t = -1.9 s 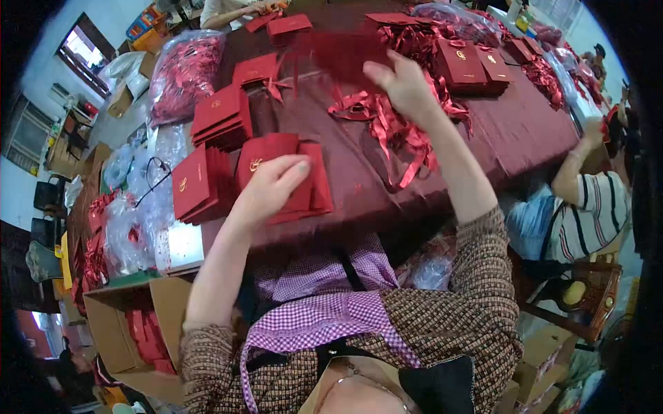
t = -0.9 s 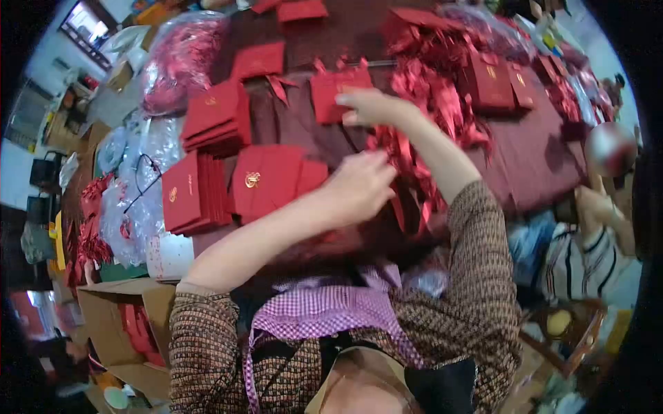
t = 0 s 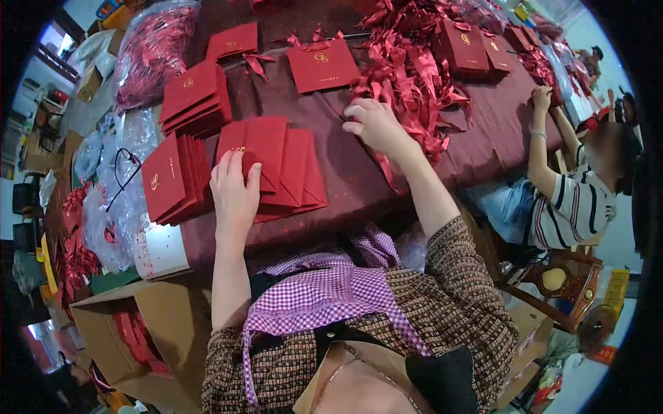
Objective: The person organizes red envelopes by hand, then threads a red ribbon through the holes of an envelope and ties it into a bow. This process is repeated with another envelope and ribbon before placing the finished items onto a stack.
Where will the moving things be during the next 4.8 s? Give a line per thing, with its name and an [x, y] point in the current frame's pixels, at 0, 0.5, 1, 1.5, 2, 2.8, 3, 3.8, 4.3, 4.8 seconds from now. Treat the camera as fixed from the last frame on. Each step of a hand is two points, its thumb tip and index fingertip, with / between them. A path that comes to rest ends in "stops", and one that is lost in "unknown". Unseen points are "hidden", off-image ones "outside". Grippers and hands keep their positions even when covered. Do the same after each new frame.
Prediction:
red paper gift bag with gold logo: [252, 152] [252, 152] [252, 152] [252, 152] [252, 152] [257, 152] [263, 149] [272, 172] [275, 180] [282, 182]
red satin ribbon: hidden [356, 144] [354, 145] [360, 136] [349, 137] [345, 161] [345, 161] [345, 164] [335, 171] [324, 178]
pile of red satin ribbons: [412, 91] [412, 91] [410, 94] [405, 110] [404, 116] [390, 120] stops
left hand: [255, 166]/[239, 151] [263, 166]/[245, 149] [370, 204]/[376, 174] [362, 183]/[356, 153] [358, 185]/[353, 157] [249, 142]/[223, 142] [246, 138]/[222, 136] [241, 164]/[232, 154] [252, 169]/[246, 159] [257, 172]/[251, 158]
right hand: [348, 129]/[352, 114] [374, 129]/[368, 125] [358, 94]/[361, 76] [436, 163]/[430, 145] [440, 115]/[444, 104] [388, 155]/[370, 147] [391, 158]/[379, 140] [316, 115]/[321, 110] [272, 164]/[272, 157] [269, 166]/[275, 159]

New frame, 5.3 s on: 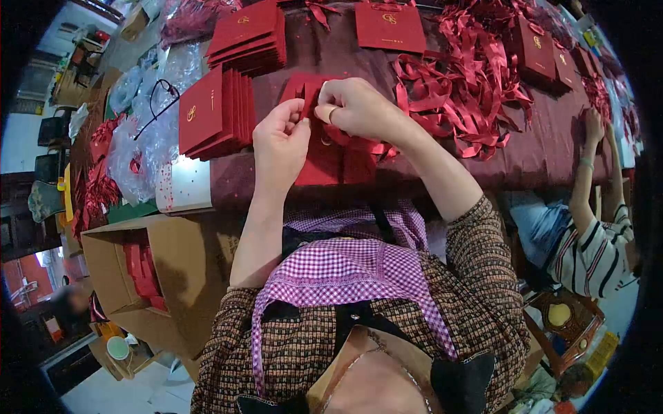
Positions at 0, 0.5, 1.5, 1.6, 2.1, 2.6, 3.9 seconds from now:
red paper gift bag with gold logo: [334, 137] [342, 138] [337, 144] [333, 139] [349, 132] [335, 119] [329, 124]
red satin ribbon: [363, 144] [362, 139] [342, 110] [343, 105] [343, 95] [355, 113] [341, 101]
left hand: [307, 120]/[306, 103] [310, 122]/[312, 108] [256, 96]/[268, 102] [258, 93]/[261, 92] [336, 85]/[355, 80] [372, 124]/[386, 127] [391, 146]/[391, 138]
right hand: [321, 111]/[326, 110] [326, 110]/[331, 108] [339, 98]/[330, 84] [341, 89]/[334, 74] [343, 83]/[350, 43] [352, 114]/[382, 64] [399, 99]/[351, 91]

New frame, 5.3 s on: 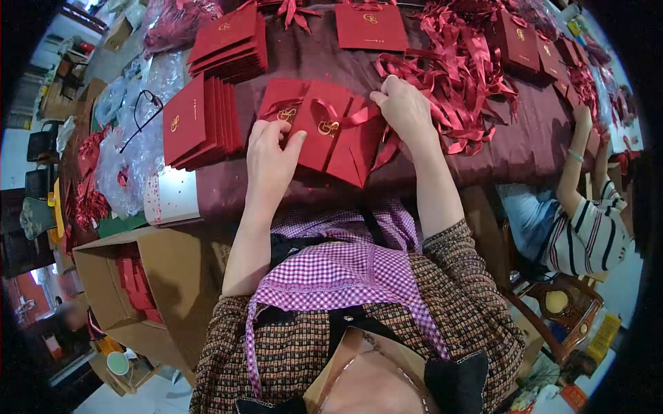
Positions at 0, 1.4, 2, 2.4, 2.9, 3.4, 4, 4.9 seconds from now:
red paper gift bag with gold logo: [337, 132] [335, 127] [336, 125] [337, 129] [338, 128] [337, 119] [332, 124] [332, 149]
red satin ribbon: [357, 117] [329, 111] [328, 109] [327, 114] [328, 112] [329, 106] [320, 107] [278, 128]
left hand: [300, 135]/[287, 128] [301, 140]/[298, 125] [300, 138]/[297, 125] [302, 150]/[301, 128] [302, 148]/[301, 128] [303, 145]/[301, 128] [298, 142]/[301, 136] [298, 139]/[308, 129]
right hand: [375, 91]/[390, 94] [324, 136]/[328, 129] [324, 140]/[327, 133] [326, 140]/[327, 133] [320, 143]/[322, 136] [320, 145]/[321, 140] [329, 137]/[317, 121] [335, 111]/[330, 100]

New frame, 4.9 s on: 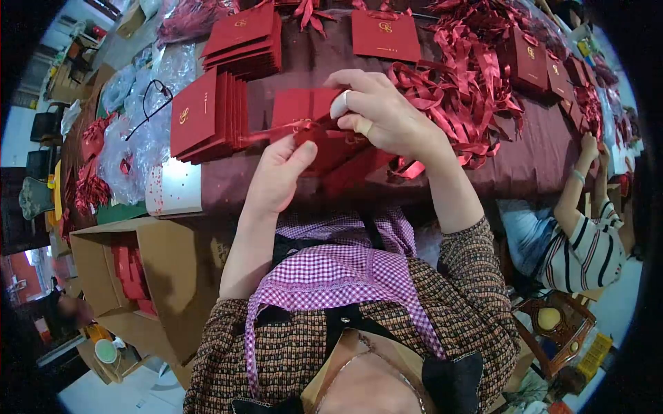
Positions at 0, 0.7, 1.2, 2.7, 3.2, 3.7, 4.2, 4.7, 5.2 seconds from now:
red paper gift bag with gold logo: [342, 153] [333, 131] [321, 89] [327, 137] [333, 140] [337, 142] [338, 144] [342, 146] [352, 140]
red satin ribbon: [290, 128] [308, 93] [244, 74] [274, 97] [281, 102] [282, 103] [282, 105] [289, 103] [291, 99]
left hand: [309, 141]/[319, 132] [285, 116]/[296, 115] [267, 96]/[259, 87] [294, 127]/[296, 112] [301, 134]/[300, 115] [305, 132]/[299, 118] [308, 134]/[302, 117] [311, 129]/[310, 111] [307, 125]/[312, 111]
right hand: [347, 116]/[343, 105] [375, 74]/[379, 61] [367, 116]/[363, 85] [335, 116]/[333, 104] [326, 120]/[330, 109] [326, 123]/[332, 115] [323, 126]/[329, 118] [323, 124]/[328, 118] [332, 114]/[334, 110]

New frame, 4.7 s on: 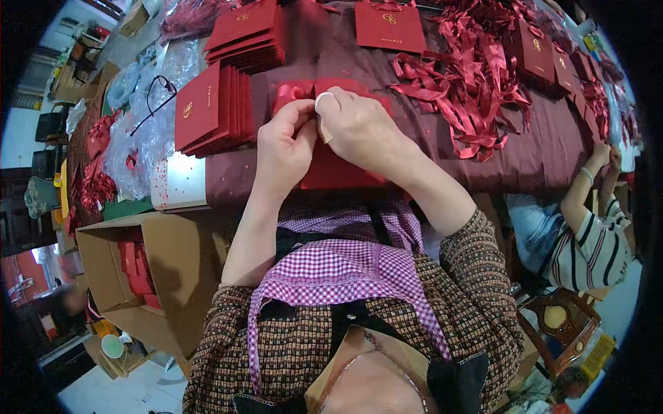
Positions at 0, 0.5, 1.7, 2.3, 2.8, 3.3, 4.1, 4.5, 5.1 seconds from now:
red paper gift bag with gold logo: [346, 137] [356, 130] [365, 183] [355, 167] [329, 126] [335, 117] [338, 114] stops
red satin ribbon: hidden hidden [343, 119] [346, 122] [322, 104] [315, 89] [348, 95] [320, 97] [321, 98]
left hand: [314, 120]/[313, 102] [311, 116]/[315, 102] [325, 139]/[329, 132] [298, 139]/[293, 128] [278, 125]/[276, 131] [275, 117]/[271, 124] [294, 107]/[290, 108] [301, 132]/[304, 110] [303, 135]/[304, 117]
right hand: [327, 115]/[331, 108] [335, 105]/[338, 100] [354, 147]/[351, 131] [358, 132]/[359, 121] [357, 120]/[367, 68] [400, 112]/[389, 88] [401, 114]/[389, 102] [327, 134]/[328, 130] [326, 133]/[330, 128]

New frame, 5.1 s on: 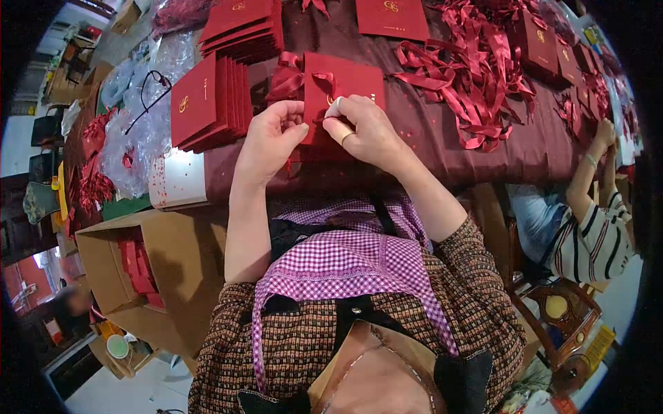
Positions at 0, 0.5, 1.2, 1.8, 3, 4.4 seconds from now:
left hand: [307, 126]/[307, 107] [300, 126]/[299, 107] [305, 129]/[303, 113] [307, 125]/[306, 112] [310, 123]/[309, 112] [319, 126]/[321, 111]

